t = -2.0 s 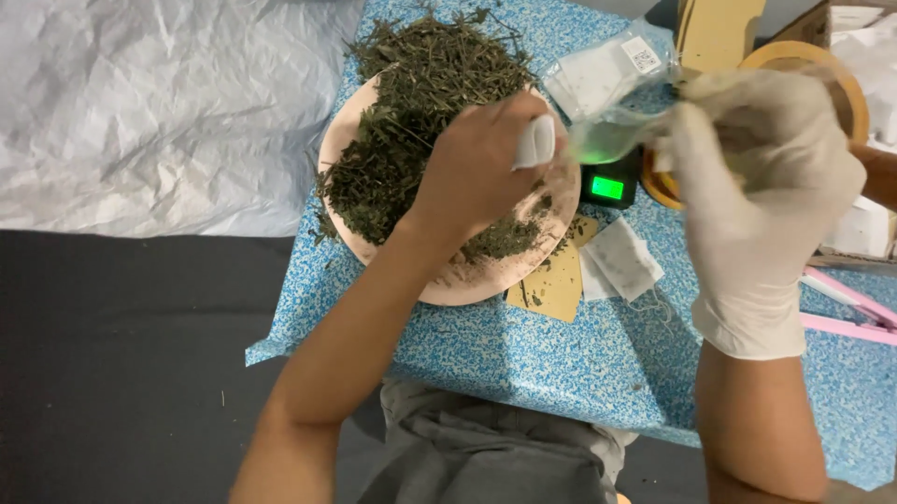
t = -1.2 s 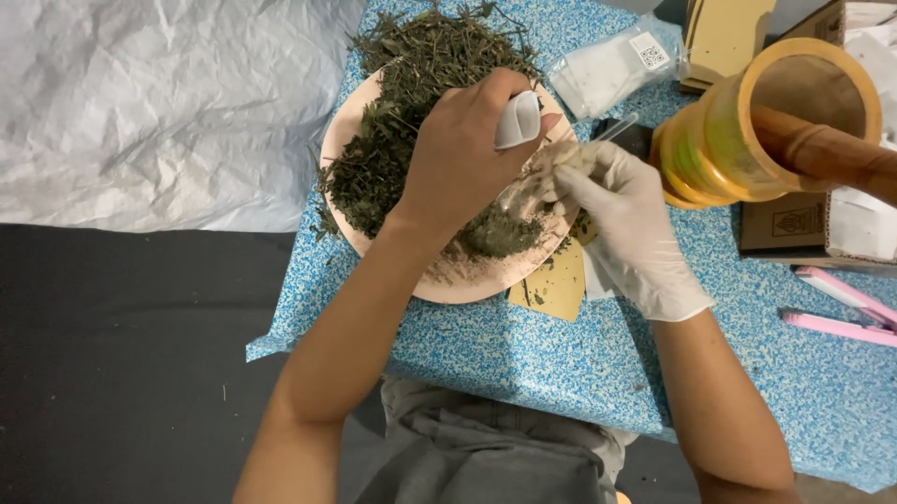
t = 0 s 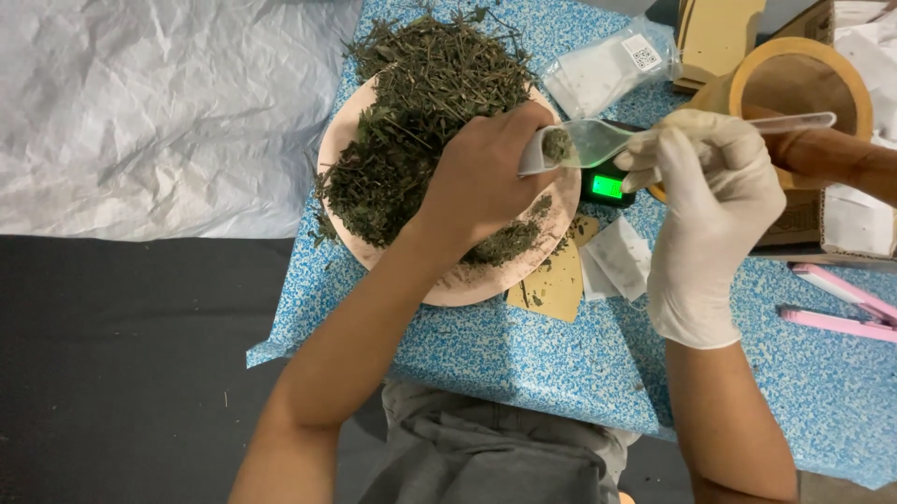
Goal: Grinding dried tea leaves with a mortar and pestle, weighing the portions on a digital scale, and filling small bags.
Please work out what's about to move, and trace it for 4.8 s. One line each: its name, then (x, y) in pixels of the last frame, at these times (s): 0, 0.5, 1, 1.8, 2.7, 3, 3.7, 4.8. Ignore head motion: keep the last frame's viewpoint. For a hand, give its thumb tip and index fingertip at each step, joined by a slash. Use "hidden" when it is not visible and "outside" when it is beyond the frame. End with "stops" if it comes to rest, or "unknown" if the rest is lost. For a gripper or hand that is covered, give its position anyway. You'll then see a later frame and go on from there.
clear plastic spoon: (666, 133) (633, 189) (617, 152) (585, 177) (657, 176) (680, 181) (541, 190) (541, 190)
white drawstring tea bag: (540, 151) (540, 148) (466, 92) (498, 114) (542, 155) (533, 146) (504, 134) (628, 130)
left hand: (565, 171)/(551, 133) (559, 167)/(551, 132) (520, 86)/(499, 89) (539, 115)/(514, 115) (556, 174)/(547, 148) (560, 151)/(538, 148) (519, 104)/(565, 50) (622, 112)/(624, 71)
right hand: (663, 127)/(666, 123) (628, 199)/(635, 171) (608, 156)/(602, 151) (580, 183)/(575, 175) (632, 164)/(640, 157) (662, 169)/(681, 158) (566, 176)/(612, 111) (715, 236)/(726, 214)

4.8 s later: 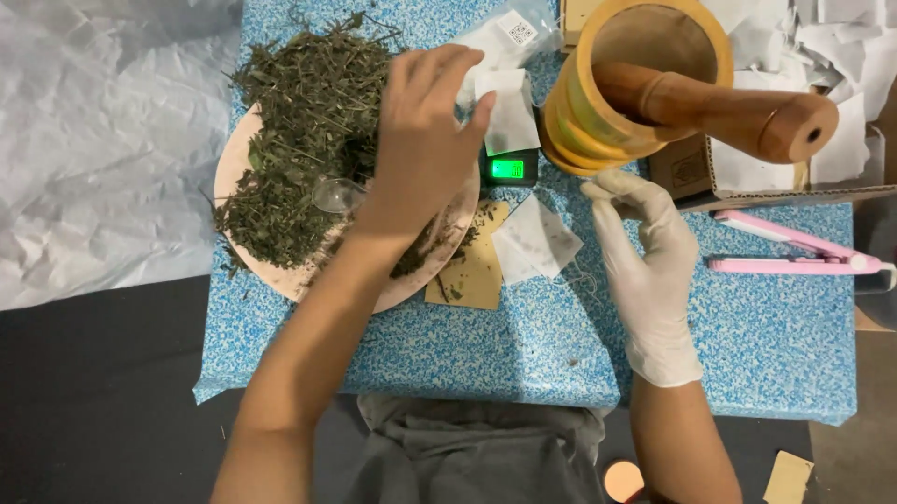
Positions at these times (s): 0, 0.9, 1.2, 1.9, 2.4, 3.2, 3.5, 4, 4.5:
white drawstring tea bag: (507, 111) (507, 111) (509, 111) (557, 254) (626, 193) (785, 52) stops
white drawstring tea bag: (542, 237) (542, 237) (542, 237) (542, 237) (542, 237) (550, 239) (508, 225) (485, 224) (483, 229)
left hand: (491, 94)/(479, 54) (465, 108)/(458, 94) (494, 99)/(470, 82) (527, 263)/(532, 221) (437, 244)/(441, 215) (472, 246)/(482, 216) (519, 240)/(521, 227) (496, 229)/(485, 220) (498, 245)/(518, 194)
right hand: (598, 202)/(604, 179) (582, 206)/(585, 188) (576, 210)/(579, 190) (568, 267)/(566, 241) outside/(867, 82) (579, 256)/(588, 247) (529, 220)/(531, 191) (502, 233)/(513, 225) (486, 243)/(487, 242)

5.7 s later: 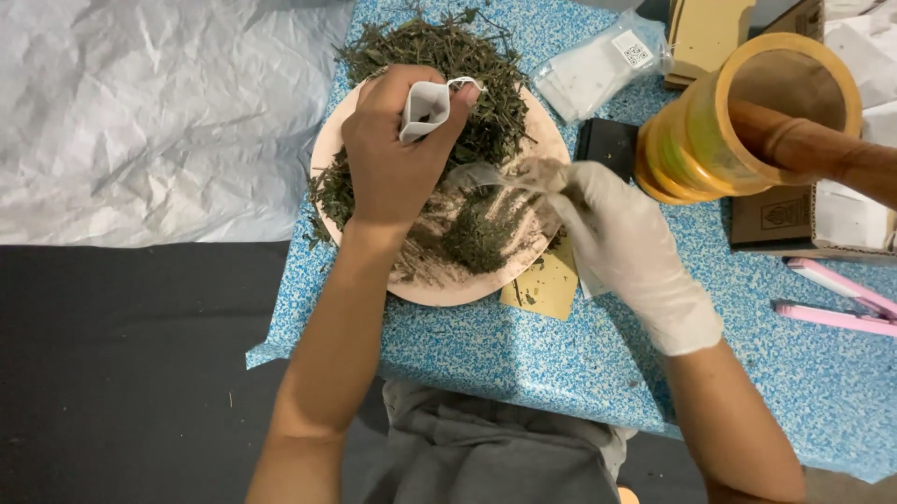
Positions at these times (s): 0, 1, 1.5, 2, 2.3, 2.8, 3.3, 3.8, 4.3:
clear plastic spoon: (519, 178) (521, 192) (537, 226) (554, 221) (633, 178) (626, 168) (632, 166) (623, 173) (596, 135)
white drawstring tea bag: (425, 112) (436, 115) (437, 117) (456, 119) (497, 141) (520, 169) (527, 171) (516, 174) (517, 162)
left hand: (473, 97)/(448, 105) (483, 102)/(459, 106) (485, 107)/(461, 112) (498, 117)/(471, 123) (526, 146)/(506, 135) (518, 145)/(525, 154) (537, 176)/(539, 148) (539, 168)/(533, 153) (549, 173)/(539, 155)
right hand: (554, 198)/(558, 195) (555, 221)/(534, 193) (559, 234)/(572, 234) (576, 220)/(552, 222) (672, 177)/(644, 171) (648, 161)/(660, 147) (660, 167)/(653, 152) (624, 195)/(606, 151) (578, 135)/(562, 135)

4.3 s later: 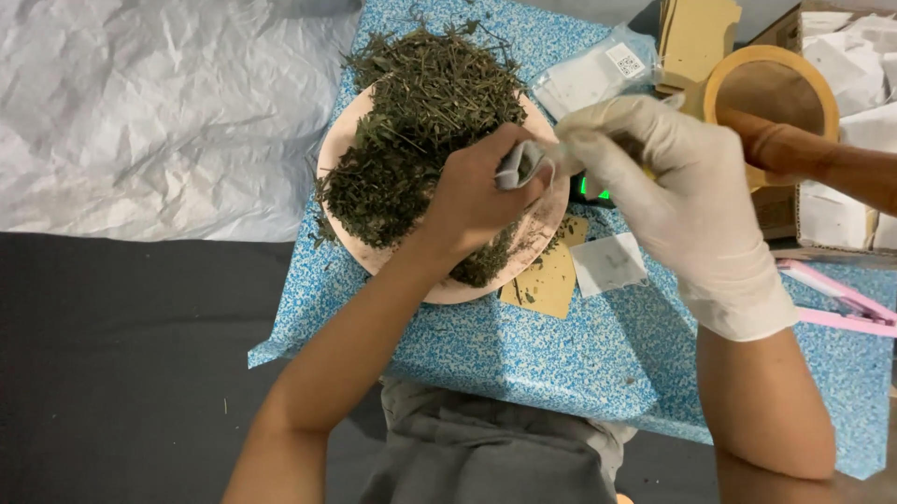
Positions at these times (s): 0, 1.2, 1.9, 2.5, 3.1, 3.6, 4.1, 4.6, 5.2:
clear plastic spoon: (596, 137) (586, 178) (528, 221) (651, 156) (605, 138) (609, 135) (496, 151) (468, 154) (468, 154)
white drawstring tea bag: (520, 165) (461, 126) (463, 124) (509, 154) (515, 160) (512, 149) (441, 124) (519, 168) (616, 142)
left hand: (549, 177)/(539, 161) (496, 115)/(475, 122) (496, 118)/(478, 117) (537, 156)/(521, 141) (504, 153)/(527, 141) (518, 153)/(518, 134) (458, 94)/(465, 77) (539, 155)/(576, 131) (620, 121)/(611, 131)
right hand: (579, 137)/(564, 138) (600, 174)/(587, 175) (532, 211)/(513, 221) (687, 142)/(655, 150) (597, 125)/(590, 130) (595, 114)/(582, 117) (500, 137)/(491, 148) (528, 207)/(525, 156) (691, 217)/(694, 202)

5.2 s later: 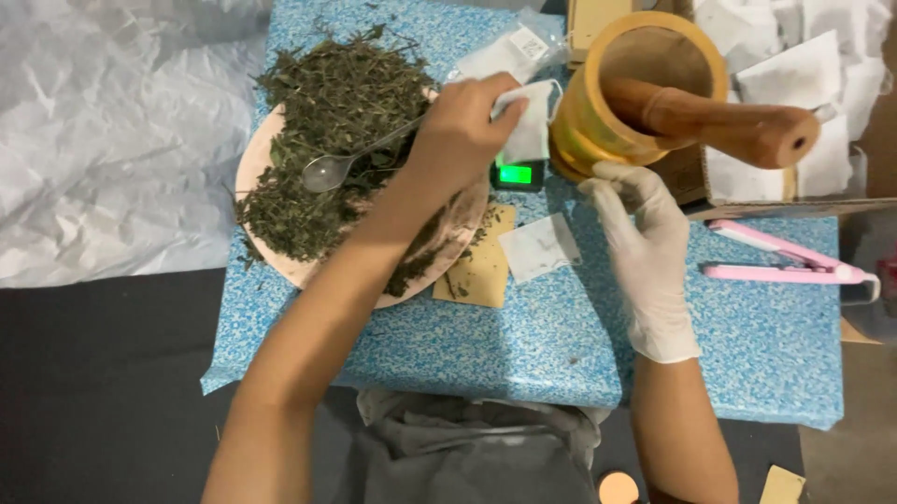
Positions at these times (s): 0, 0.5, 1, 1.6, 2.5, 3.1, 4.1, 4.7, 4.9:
white drawstring tea bag: (526, 122) (520, 116) (520, 116) (520, 116) (530, 141) (858, 93) hidden (773, 59) (773, 59)
white drawstring tea bag: (538, 248) (538, 248) (538, 248) (538, 248) (538, 248) (538, 248) (572, 240) (543, 204) (540, 209)
left hand: (525, 101)/(522, 111) (509, 111)/(509, 68) (437, 102)/(435, 68) (455, 121)/(462, 86) (524, 161)/(519, 174) (617, 263)/(623, 249) (555, 242)/(563, 208) (543, 218)/(545, 200) (540, 210)/(534, 196)
right hand: (598, 188)/(599, 172) (611, 183)/(614, 165) (594, 191)/(595, 174) (574, 200)/(580, 180) (577, 203)/(581, 184) (852, 124)/(847, 147) (602, 250)/(615, 223) (562, 209)/(573, 191) (561, 212)/(578, 175)

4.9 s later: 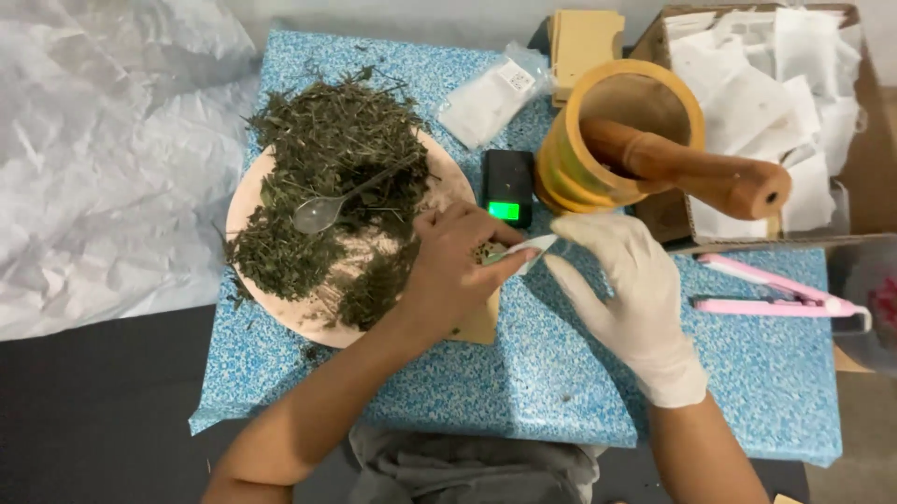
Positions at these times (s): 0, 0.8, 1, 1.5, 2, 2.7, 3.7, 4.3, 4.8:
clear plastic spoon: (357, 190) (357, 190) (357, 190) (357, 190) (357, 190) (362, 186) (429, 230) (430, 274) (461, 240)
white drawstring tea bag: (526, 251) (526, 261) (527, 263) (518, 272) (518, 280) (265, 156) (334, 280) (364, 308) (379, 255)
left hand: (525, 251)/(519, 237) (519, 255)/(508, 257) (515, 260)/(515, 254) (530, 266)/(541, 245) (530, 252)/(545, 245) (311, 138)/(274, 147) (338, 269)/(328, 277) (337, 311)/(346, 306) (377, 265)/(372, 242)
right hand: (545, 257)/(559, 223) (534, 271)/(531, 268) (541, 272)/(534, 272) (529, 291)/(528, 285) (520, 302)/(522, 284) (381, 206)/(378, 187) (435, 242)/(417, 226) (418, 283)/(402, 270) (468, 253)/(457, 231)

